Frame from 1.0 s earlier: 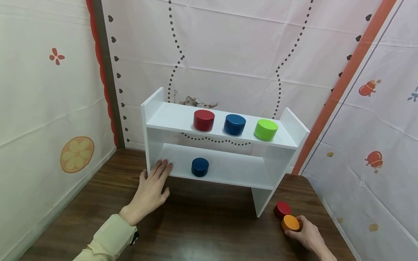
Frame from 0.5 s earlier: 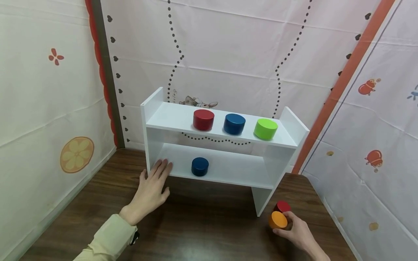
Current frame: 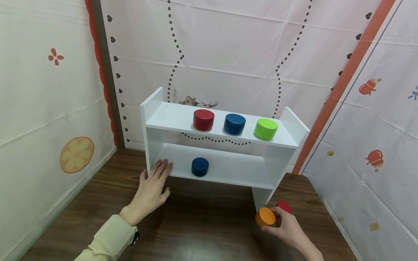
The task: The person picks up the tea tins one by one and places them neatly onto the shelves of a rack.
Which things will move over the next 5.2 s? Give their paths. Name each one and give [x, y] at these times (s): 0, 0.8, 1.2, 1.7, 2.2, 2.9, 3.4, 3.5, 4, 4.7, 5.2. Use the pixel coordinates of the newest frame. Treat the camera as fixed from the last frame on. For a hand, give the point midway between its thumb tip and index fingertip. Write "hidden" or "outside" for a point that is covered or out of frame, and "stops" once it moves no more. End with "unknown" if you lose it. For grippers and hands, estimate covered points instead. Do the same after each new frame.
orange round tea tin: [265, 217] [248, 199] [241, 188] [233, 173] [228, 169] stops
right hand: [263, 222] [245, 204] [237, 192] [229, 176] [224, 172] [222, 171] [243, 182] [250, 187] [280, 200] [281, 210] [280, 212]

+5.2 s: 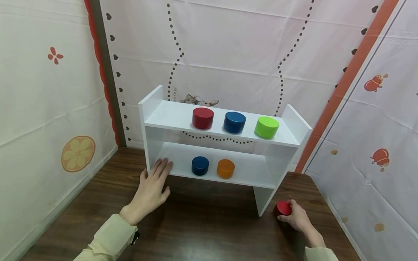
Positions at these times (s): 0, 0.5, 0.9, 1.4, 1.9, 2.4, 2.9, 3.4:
red round tea tin: [283, 209] [277, 213] [272, 215] [260, 204] [252, 183] [250, 172] stops
right hand: [281, 212] [275, 216] [269, 219] [256, 207] [251, 186] [248, 173] stops

